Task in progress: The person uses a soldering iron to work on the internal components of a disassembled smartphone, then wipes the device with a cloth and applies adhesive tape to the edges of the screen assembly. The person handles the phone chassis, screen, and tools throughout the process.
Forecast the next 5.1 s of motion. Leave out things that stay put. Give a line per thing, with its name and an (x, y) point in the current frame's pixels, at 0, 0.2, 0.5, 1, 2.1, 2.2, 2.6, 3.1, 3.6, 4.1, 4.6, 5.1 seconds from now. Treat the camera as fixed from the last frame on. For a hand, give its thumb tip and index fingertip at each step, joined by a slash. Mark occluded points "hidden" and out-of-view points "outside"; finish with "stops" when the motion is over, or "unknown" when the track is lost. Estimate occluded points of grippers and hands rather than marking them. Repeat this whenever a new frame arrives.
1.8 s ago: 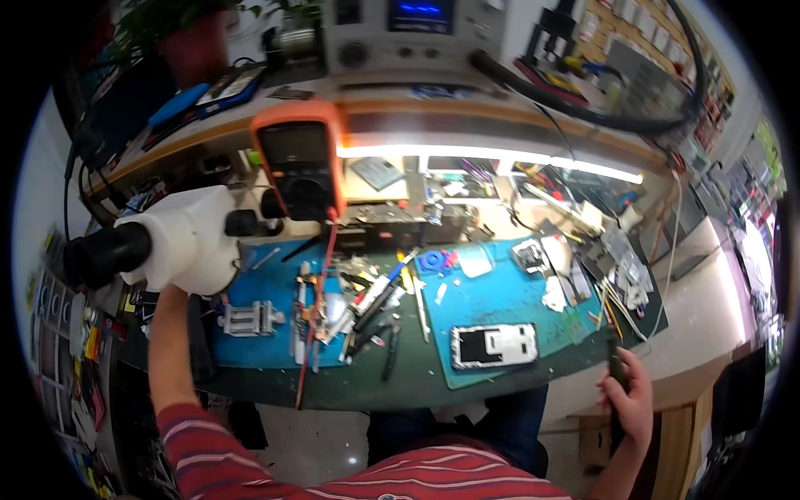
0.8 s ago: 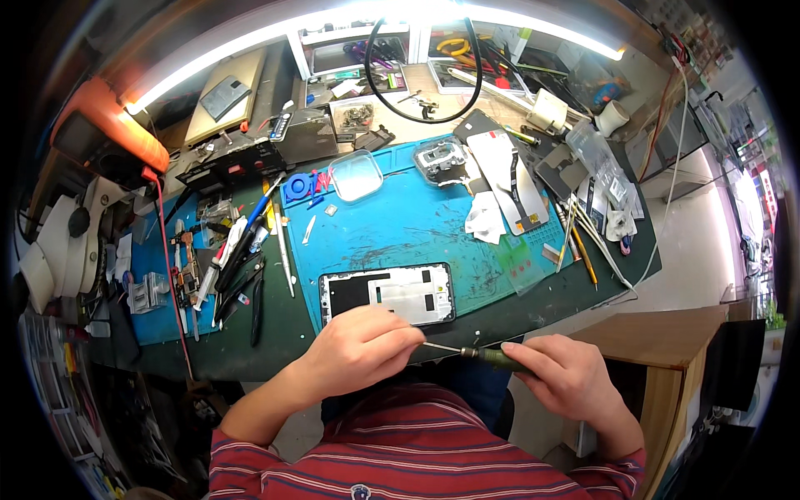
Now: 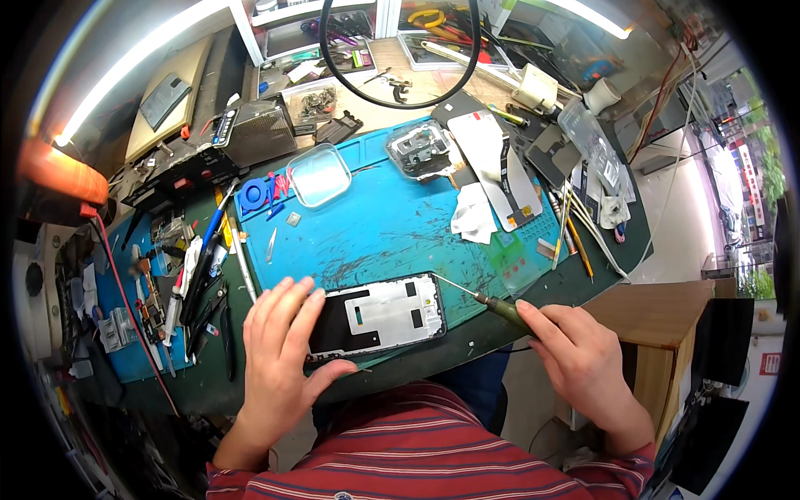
green-handled tool with thin metal tip: (508, 311) (505, 309) (501, 311) (506, 301) (490, 299) (486, 298) (489, 292) (475, 292) (459, 300) (446, 312) (427, 375) (436, 406)
left hand: (351, 370)/(326, 305) (349, 373)/(321, 296) (350, 372)/(320, 295) (351, 372)/(320, 295) (350, 373)/(321, 295) (351, 373)/(320, 296) (354, 376)/(320, 295) (351, 375)/(322, 295) (353, 375)/(319, 296) (337, 370)/(290, 294) (384, 400)/(379, 357) (429, 417)/(419, 399)
right hand: (543, 343)/(524, 305) (541, 342)/(521, 303) (537, 341)/(516, 303) (548, 325)/(520, 292) (536, 318)/(510, 288) (535, 318)/(508, 288) (537, 308)/(509, 280) (532, 309)/(488, 279) (515, 317)/(473, 288) (496, 341)/(461, 304) (427, 405)/(414, 355) (420, 418)/(413, 395)

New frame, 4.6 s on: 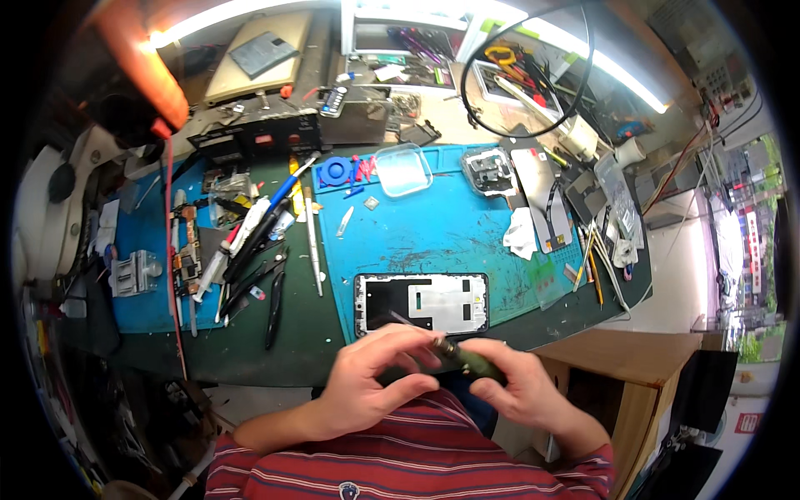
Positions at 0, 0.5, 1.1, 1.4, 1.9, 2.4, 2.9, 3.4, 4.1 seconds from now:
green-handled tool with thin metal tip: (472, 362) (471, 395) (472, 422) (479, 420) (508, 330) (488, 322) (489, 319) (485, 317) (492, 308)
left hand: (433, 381)/(438, 339) (467, 403)/(464, 384) (470, 423)/(472, 406) (430, 380)/(438, 387) (377, 347)/(361, 273) stops
right hand: (463, 393)/(459, 346) (450, 407)/(447, 385) (468, 436)/(444, 427) (479, 443)/(461, 409) (530, 364)/(521, 322) (523, 359)/(503, 311) (528, 359)/(504, 308) (524, 356)/(499, 306) (528, 335)/(507, 298)

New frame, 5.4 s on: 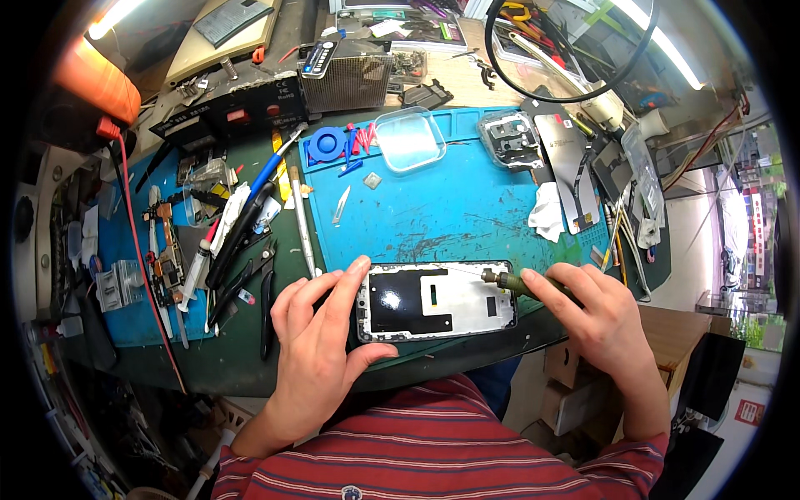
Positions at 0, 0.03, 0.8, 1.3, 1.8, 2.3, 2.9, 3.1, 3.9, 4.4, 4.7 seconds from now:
green-handled tool with thin metal tip: (515, 284) (515, 284) (514, 284) (510, 285) (500, 290) (485, 293) (467, 294) (456, 290) (462, 289) (464, 293) (453, 296)
right hand: (563, 309)/(530, 272) (563, 309)/(529, 272) (564, 309)/(529, 272) (559, 310)/(525, 273) (550, 321)/(515, 278) (537, 324)/(501, 281) (520, 325)/(482, 281) (513, 322)/(474, 276) (515, 322)/(477, 274) (516, 327)/(478, 281) (509, 332)/(471, 284)

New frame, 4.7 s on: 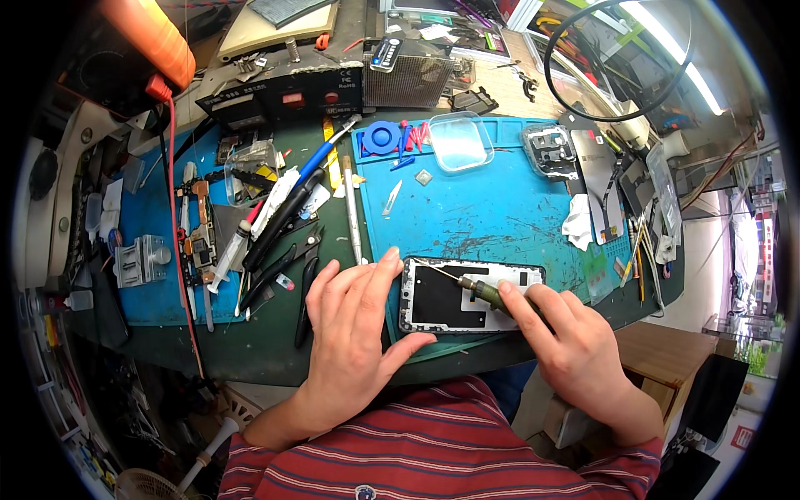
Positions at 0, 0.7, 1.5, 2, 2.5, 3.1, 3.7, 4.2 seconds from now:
green-handled tool with thin metal tip: (490, 295) (520, 299) (501, 307) (507, 303) (519, 307) (528, 381) (580, 377) (600, 373)
black and silver smartphone chassis: (472, 295) (471, 295) (472, 295) (471, 296) (470, 296) (466, 291) (466, 291) (457, 251)
left hand: (424, 341)/(395, 253) (422, 335)/(397, 251) (423, 335)/(398, 253) (423, 336)/(397, 254) (420, 336)/(394, 255) (446, 377)/(462, 346) (482, 317)/(515, 254) (469, 273)/(444, 224)
right hand: (538, 333)/(509, 284) (563, 336)/(537, 290) (541, 348)/(521, 298) (546, 345)/(528, 292) (552, 348)/(538, 296) (558, 394)/(541, 372) (585, 392)/(591, 366) (596, 392)/(612, 361)

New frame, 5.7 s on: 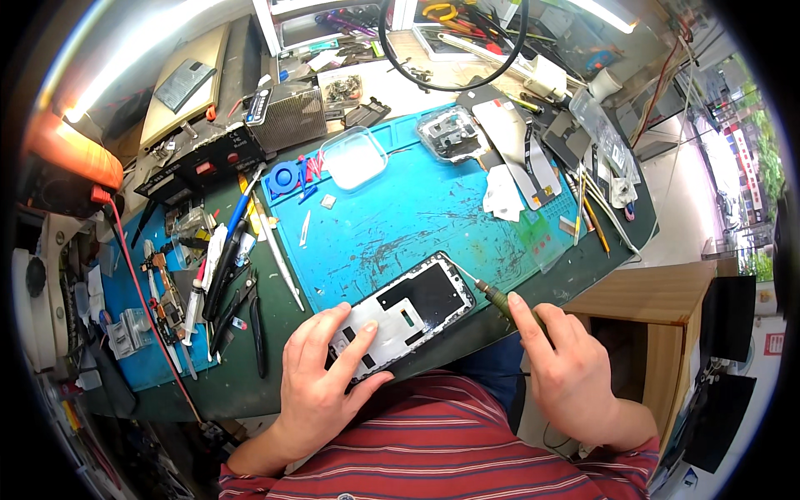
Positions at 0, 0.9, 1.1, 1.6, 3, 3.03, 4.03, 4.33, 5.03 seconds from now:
green-handled tool with thin metal tip: (502, 304) (503, 306) (506, 301) (506, 302) (500, 255) (499, 255) (498, 274) (498, 289) (500, 277)
left hand: (376, 380)/(372, 331) (392, 388)/(387, 340) (389, 386)/(385, 337) (377, 384)/(377, 335) (365, 376)/(365, 323) (364, 377)/(365, 323) (372, 375)/(369, 325) stops
right hand: (541, 349)/(515, 297) (533, 351)/(515, 303) (538, 344)/(518, 295) (535, 349)/(518, 300) (555, 263)/(511, 244) (556, 263)/(511, 244) (553, 297)/(511, 267) (545, 322)/(512, 286) (546, 304)/(516, 270)

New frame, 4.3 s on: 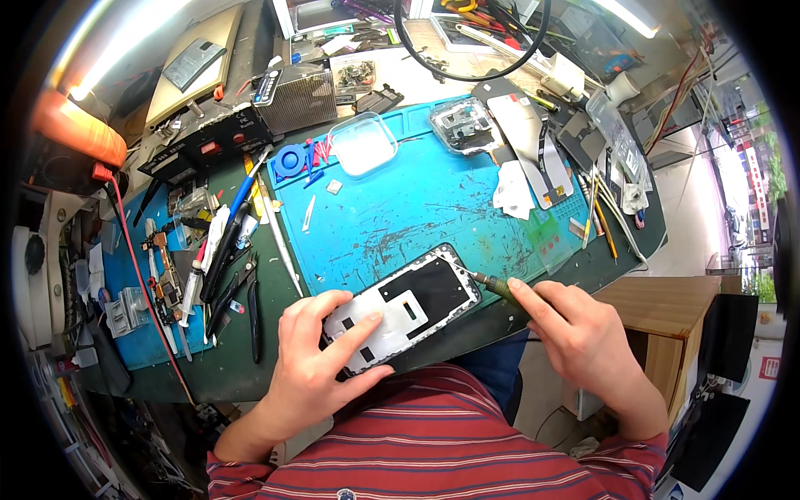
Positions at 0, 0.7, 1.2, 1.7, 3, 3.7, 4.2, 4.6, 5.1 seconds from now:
green-handled tool with thin metal tip: (502, 287) (505, 275) (498, 276) (499, 271) (461, 289) (452, 292) (442, 294) (430, 301) (426, 302)
left hand: (375, 371)/(374, 319) (374, 367)/(374, 316) (374, 366)/(375, 315) (376, 367)/(375, 315) (367, 370)/(336, 313) (368, 368)/(315, 303) (370, 368)/(314, 301) unknown
right hand: (548, 324)/(517, 285) (551, 306)/(522, 269) (547, 302)/(514, 270) (548, 292)/(511, 264) (523, 306)/(469, 278) (518, 308)/(462, 280) (510, 313)/(451, 284) (500, 318)/(437, 290) (495, 320)/(432, 292)

